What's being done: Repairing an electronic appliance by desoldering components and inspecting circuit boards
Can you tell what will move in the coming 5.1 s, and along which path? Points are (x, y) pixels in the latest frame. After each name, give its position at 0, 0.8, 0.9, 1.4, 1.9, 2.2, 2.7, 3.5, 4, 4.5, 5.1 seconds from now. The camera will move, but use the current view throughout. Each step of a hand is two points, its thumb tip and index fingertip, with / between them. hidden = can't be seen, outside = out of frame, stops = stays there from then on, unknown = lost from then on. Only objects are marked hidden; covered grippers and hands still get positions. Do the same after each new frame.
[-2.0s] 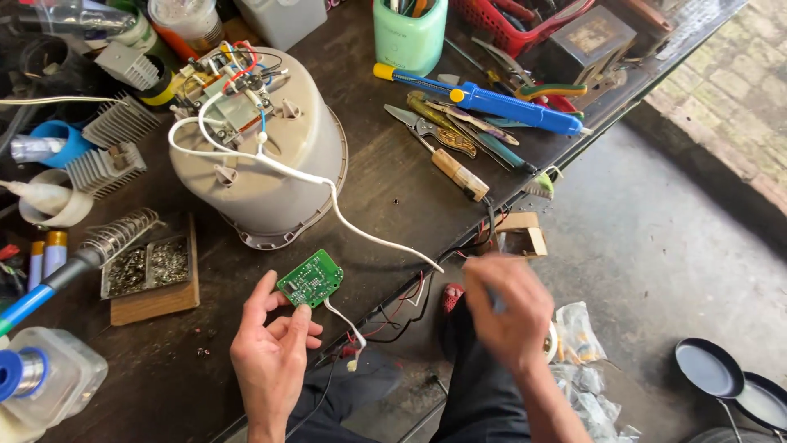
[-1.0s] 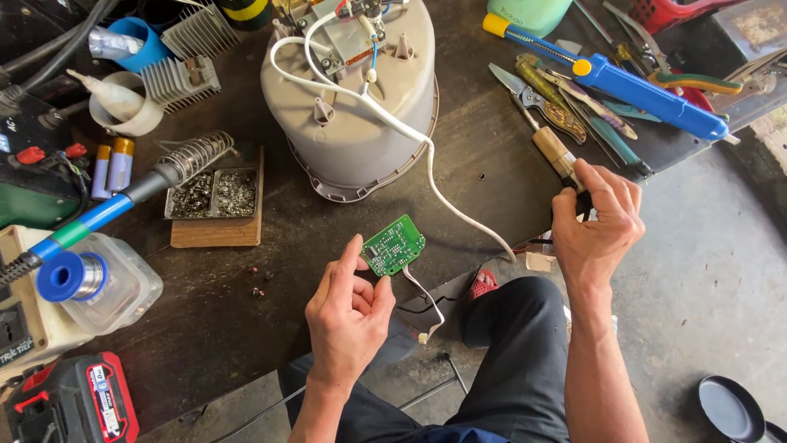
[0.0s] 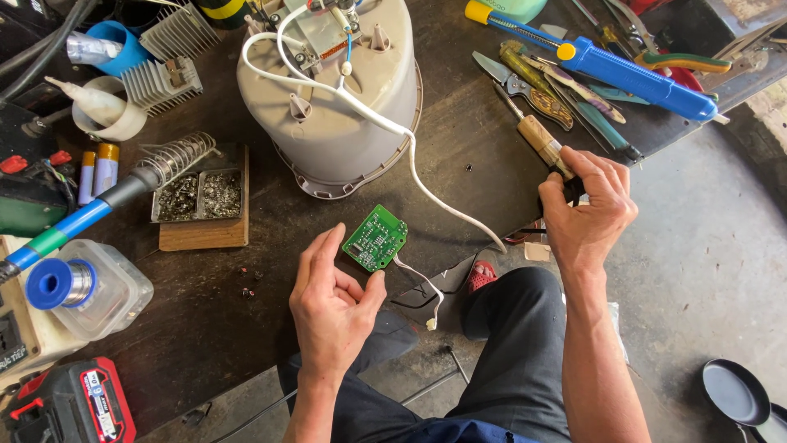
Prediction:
green circuit board with white cable: (375, 239) (374, 237) (376, 237) (349, 251) (360, 257) (357, 274) (366, 296) (358, 312) (356, 318) (336, 292) (342, 241)
left hand: (375, 274)/(344, 229) (375, 268)/(349, 237) (378, 268)/(359, 240) (314, 262)/(340, 271) (355, 300)/(353, 284) (374, 314)/(359, 294) (395, 326)/(382, 318) (386, 324)/(368, 300) (385, 328)/(358, 304) (358, 301)/(340, 280) (344, 259)/(308, 201)
right hand: (561, 178)/(561, 152) (568, 185)/(561, 152) (563, 184)/(559, 151) (393, 295)/(399, 287) (366, 283)/(372, 280) (377, 304)/(376, 289) (387, 303)/(390, 299) (381, 315)/(385, 302) (379, 316)/(379, 305) (369, 300)/(368, 288) (370, 264)/(371, 242)

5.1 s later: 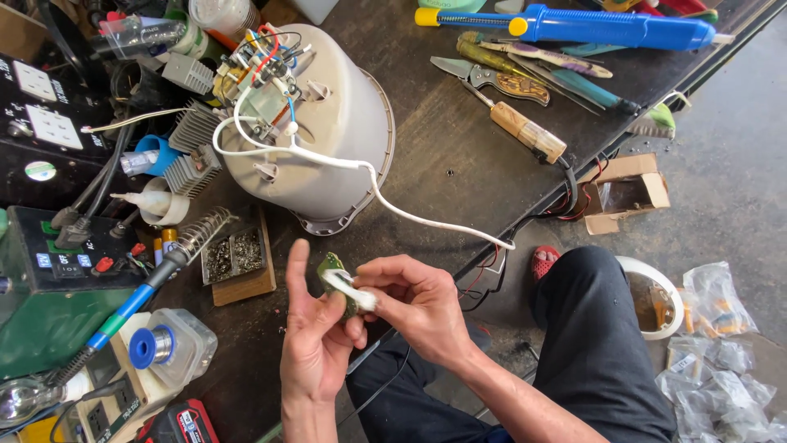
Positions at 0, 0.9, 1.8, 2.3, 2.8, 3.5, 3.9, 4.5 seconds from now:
green circuit board with white cable: (334, 278) (340, 282) (347, 280) (335, 319) (347, 344) (358, 353) (357, 356) (363, 358)
left hand: (337, 295)/(307, 245) (330, 294)/(334, 253) (367, 301)/(326, 257) (363, 342)/(308, 296) (371, 371)/(321, 328) (379, 369)/(334, 340) (386, 378)/(330, 334) (389, 376)/(339, 341)
right hand: (360, 295)/(359, 274) (346, 292)/(371, 292) (484, 181)/(477, 174) (439, 308)/(439, 318) (374, 351)/(368, 340) (376, 349)/(374, 360) (377, 356)/(379, 361) (381, 357)/(382, 361)

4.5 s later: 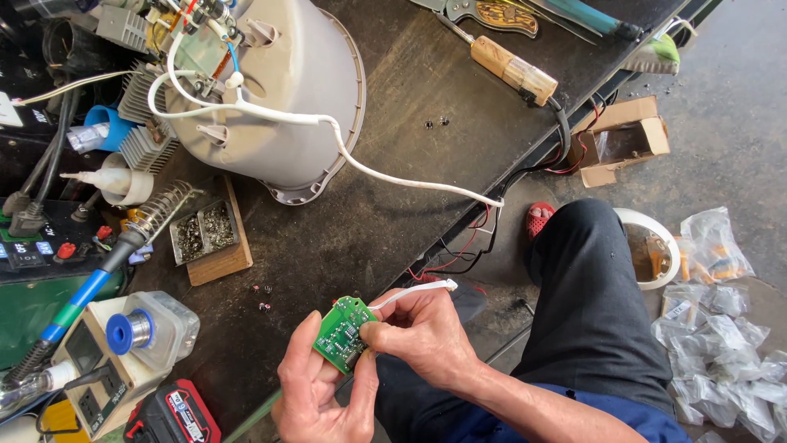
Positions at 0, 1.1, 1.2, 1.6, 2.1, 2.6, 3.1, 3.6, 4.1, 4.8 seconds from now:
green circuit board with white cable: (344, 333) (339, 336) (338, 337) (336, 336) (340, 338) (338, 341) (342, 353) (351, 362) (352, 364) (345, 363)
left hand: (373, 350)/(315, 318) (370, 355)/(305, 316) (370, 356)/(307, 317) (367, 358)/(304, 315) (373, 356)/(311, 324) (368, 361)/(306, 319) (367, 361)/(319, 338) (372, 373)/(328, 340) (375, 377)/(328, 337) (376, 386)/(315, 324)
right hand: (364, 330)/(365, 335) (370, 338)/(357, 339) (373, 339)/(365, 346) (372, 337)/(364, 344) (370, 333)/(365, 343) (376, 340)/(368, 350) (352, 339)/(348, 327) (368, 346)/(350, 340) (367, 347)/(354, 345) (368, 346)/(347, 342)

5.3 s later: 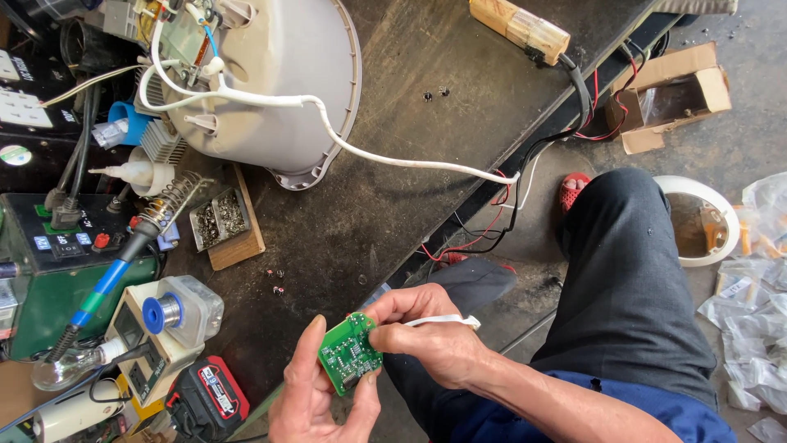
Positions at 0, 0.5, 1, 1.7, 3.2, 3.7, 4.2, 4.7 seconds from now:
green circuit board with white cable: (350, 353) (358, 346) (360, 342) (363, 342) (342, 331) (337, 328) (342, 324) (336, 306)
left hand: (372, 372)/(320, 323) (374, 354)/(336, 319) (379, 352)/(331, 315) (381, 352)/(335, 318) (372, 354)/(306, 303) (371, 351)/(301, 302) (374, 345)/(308, 305) (365, 331)/(303, 284)
right hand: (370, 340)/(356, 332) (368, 334)/(362, 328) (369, 328)/(360, 323) (373, 324)/(366, 323) (375, 319)/(351, 305) (380, 320)/(358, 308) (366, 323)/(366, 324) (381, 295)/(369, 311)

